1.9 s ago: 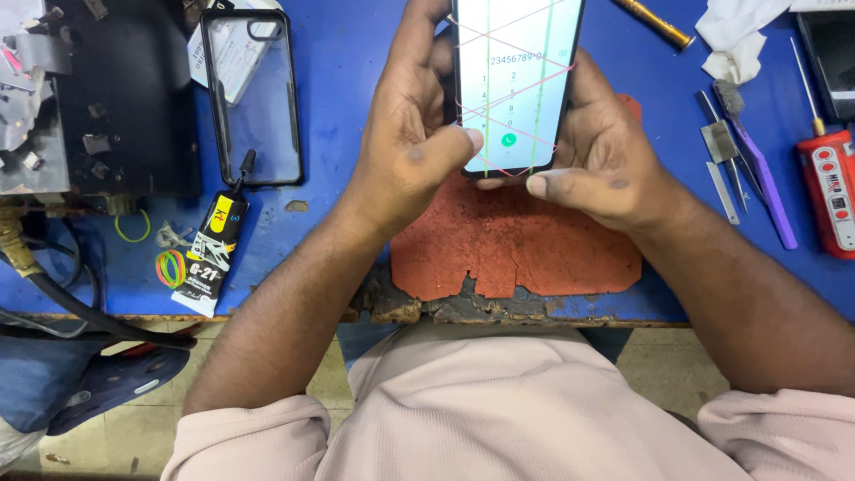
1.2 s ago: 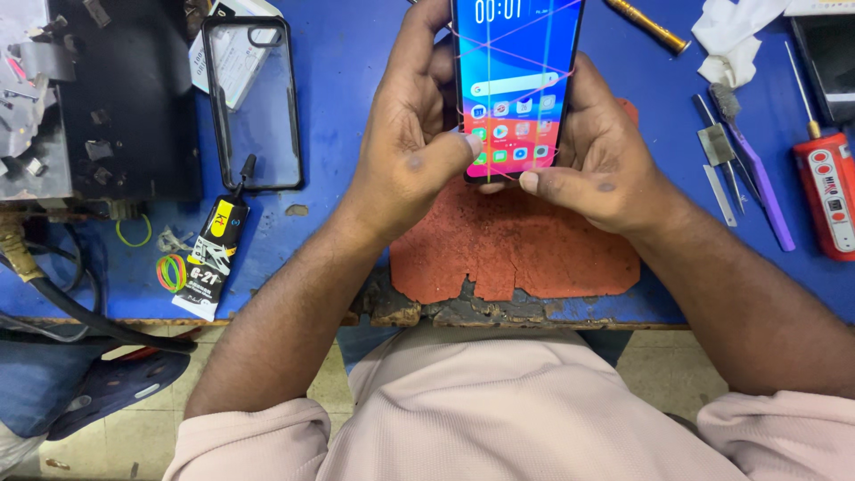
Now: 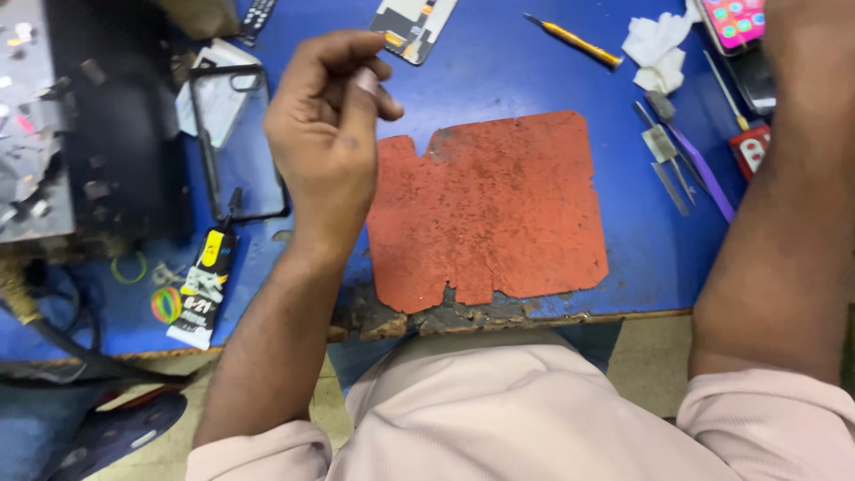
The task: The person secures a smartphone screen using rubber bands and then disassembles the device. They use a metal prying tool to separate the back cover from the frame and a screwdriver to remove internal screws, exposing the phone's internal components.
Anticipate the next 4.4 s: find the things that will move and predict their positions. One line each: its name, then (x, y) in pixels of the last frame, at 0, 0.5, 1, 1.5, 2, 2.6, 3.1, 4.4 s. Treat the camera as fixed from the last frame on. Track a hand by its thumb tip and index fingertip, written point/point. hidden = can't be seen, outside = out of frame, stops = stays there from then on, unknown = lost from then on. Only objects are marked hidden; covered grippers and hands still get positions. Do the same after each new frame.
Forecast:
loose phone display panel: (414, 24) outside outside (507, 58) (498, 82) (499, 77) (515, 69) (510, 74)
left hand: (370, 75)/(378, 49) (414, 49)/outside (425, 29)/outside (448, 95)/(451, 90) (399, 87)/(330, 61) (363, 84)/outside (411, 105)/(422, 43) (401, 103)/(416, 48)

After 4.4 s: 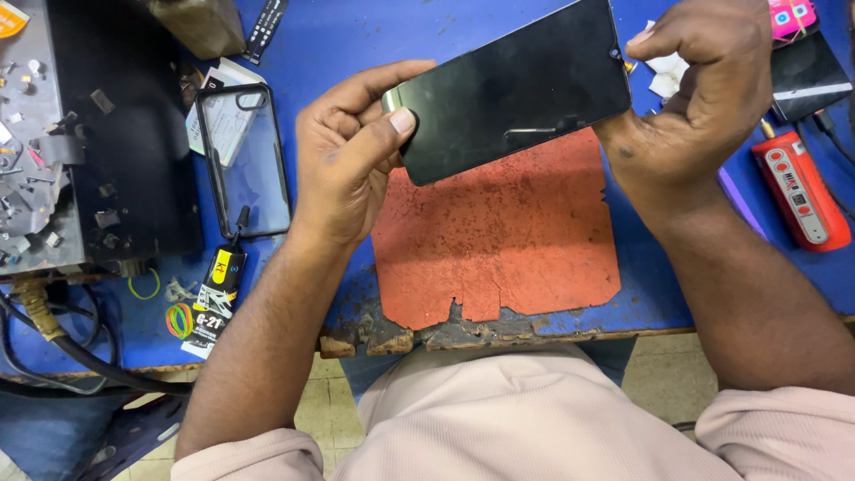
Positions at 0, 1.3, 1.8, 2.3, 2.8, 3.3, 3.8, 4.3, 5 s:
loose phone display panel: (508, 94) (511, 93) (498, 90) (541, 25) (507, 22) (507, 37) stops
black Vivo smartphone: hidden hidden hidden hidden hidden hidden hidden outside (469, 125)
left hand: (406, 118)/(421, 67) (393, 112)/(429, 80) (403, 104)/(423, 90) (404, 113)/(425, 100) (412, 150)/(429, 138) (478, 187)/(435, 175) (445, 156)/(420, 152) (388, 99)/(390, 70) (430, 101)/(467, 94)
right hand: (569, 78)/(643, 52) (576, 86)/(613, 64) (584, 84)/(583, 51) (569, 47)/(572, 29) (568, 58)/(564, 16) (446, 24)/(464, 9) unknown

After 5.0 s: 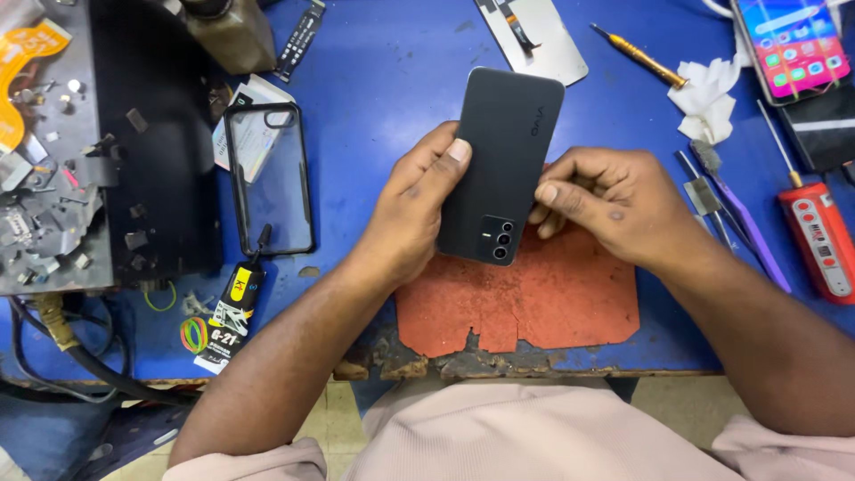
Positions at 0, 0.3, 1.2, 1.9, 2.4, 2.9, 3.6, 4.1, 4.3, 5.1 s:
black Vivo smartphone: (498, 166) (487, 178) (505, 182) (514, 183) (462, 187) (469, 180) (451, 202) (447, 178) (453, 179) (461, 181)
thin metal prying blade: (701, 195) (701, 195) (701, 195) (701, 195) (701, 195) hidden hidden (543, 180) (524, 189) (508, 179)
left hand: (460, 142)/(497, 133) (443, 144)/(492, 143) (466, 168)/(506, 144) (448, 141)/(487, 145) (374, 127)/(482, 130) (389, 119)/(485, 124) (372, 136)/(458, 142) (363, 139)/(432, 118) (371, 144)/(443, 127) (387, 151)/(455, 136)
right hand: (549, 190)/(538, 199) (548, 182)/(537, 189) (571, 163)/(593, 131) (565, 179)/(578, 143) (514, 238)/(515, 231) (676, 203)/(692, 156) (574, 193)/(602, 194) (546, 180)/(553, 165) (526, 188)/(544, 180) (520, 185)/(535, 176)

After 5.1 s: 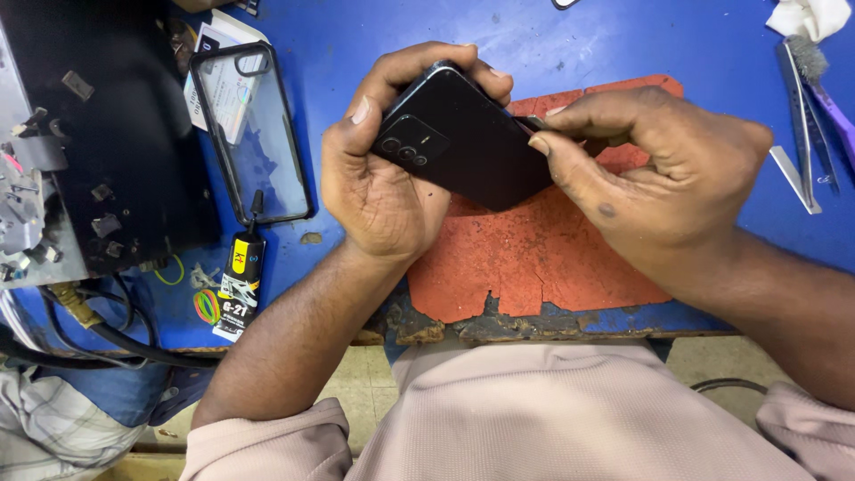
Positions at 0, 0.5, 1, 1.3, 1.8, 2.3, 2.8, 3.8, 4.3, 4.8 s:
black Vivo smartphone: (464, 136) (464, 135) (459, 144) (461, 147) (461, 152) (461, 156) (461, 158) (588, 194) (711, 253) (636, 194)
thin metal prying blade: (532, 124) (531, 126) (526, 133) (524, 138) (522, 147) (520, 157) (515, 165) hidden hidden hidden
left hand: (357, 106)/(453, 70) (359, 104)/(455, 69) (361, 108)/(451, 85) (356, 107)/(448, 88) (355, 111)/(449, 102) (355, 112)/(444, 122) (357, 108)/(447, 127) (542, 127)/(557, 101) (717, 244)/(746, 213) (589, 192)/(616, 137)
right hand: (549, 132)/(570, 119) (537, 133)/(567, 129) (530, 137)/(562, 139) (535, 143)/(558, 129) (531, 153)/(556, 142) (533, 164)/(554, 150) (530, 176)/(549, 160) (656, 147)/(668, 127) unknown

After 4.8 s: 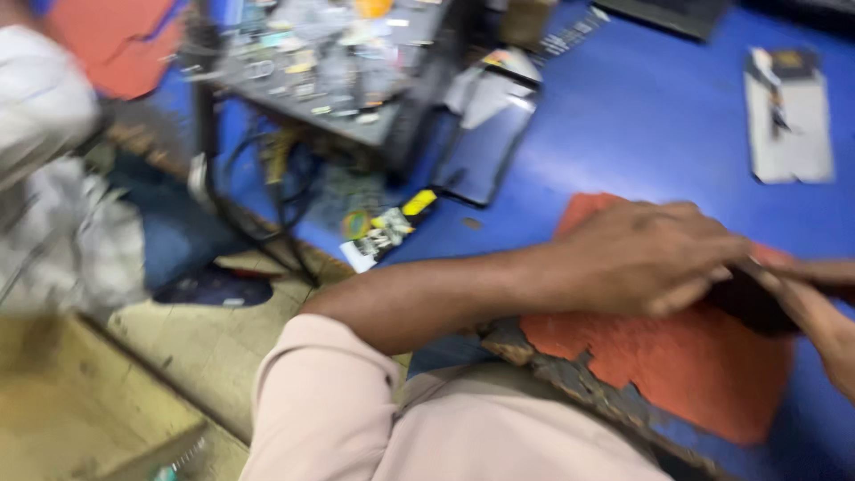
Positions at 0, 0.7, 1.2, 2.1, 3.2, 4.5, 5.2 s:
black Vivo smartphone: (741, 294) (724, 274) (710, 272) (729, 289) (724, 289) (740, 304) (751, 307)
thin metal prying blade: hidden (738, 268) (762, 282) (759, 291) (787, 309) stops
left hand: (705, 280)/(745, 252) (697, 275)/(717, 262) (690, 269)/(703, 259) (704, 291)/(728, 272) (706, 283)/(715, 271) (713, 296)/(730, 285) (728, 294)/(742, 279)
right hand: (781, 294)/(788, 281) (766, 279)/(773, 264) (775, 296)/(789, 283) (787, 303)/(796, 288) (803, 329)/(825, 318) (806, 320)/(799, 305) (823, 327)/(807, 302)

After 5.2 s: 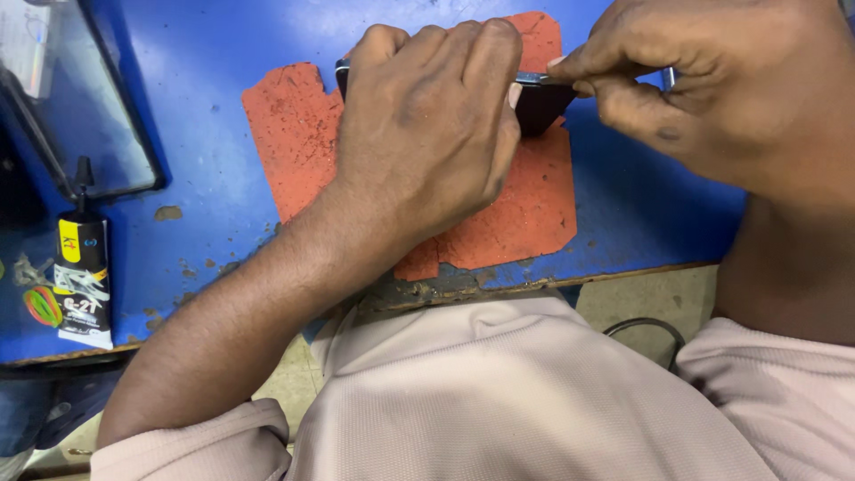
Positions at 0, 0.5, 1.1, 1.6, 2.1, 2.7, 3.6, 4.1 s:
black Vivo smartphone: (521, 104) (527, 97) (532, 101) (528, 97) (527, 98) (529, 98) (542, 94) (484, 89)
thin metal prying blade: (556, 83) (580, 80) (576, 94) (581, 91) (579, 101) (576, 106) (618, 47) (582, 41)
left hand: (495, 101)/(492, 73) (503, 95)/(499, 73) (510, 116)/(515, 76) (503, 111)/(507, 76) (502, 115)/(504, 77) (506, 120)/(516, 72) (521, 112)/(527, 71) (505, 114)/(532, 81)
right hand: (597, 83)/(567, 61) (612, 82)/(605, 72) (603, 101)/(610, 93) (607, 108)/(608, 89) (608, 121)/(611, 89) (603, 129)/(620, 100) (653, 65)/(651, 30) (581, 29)/outside

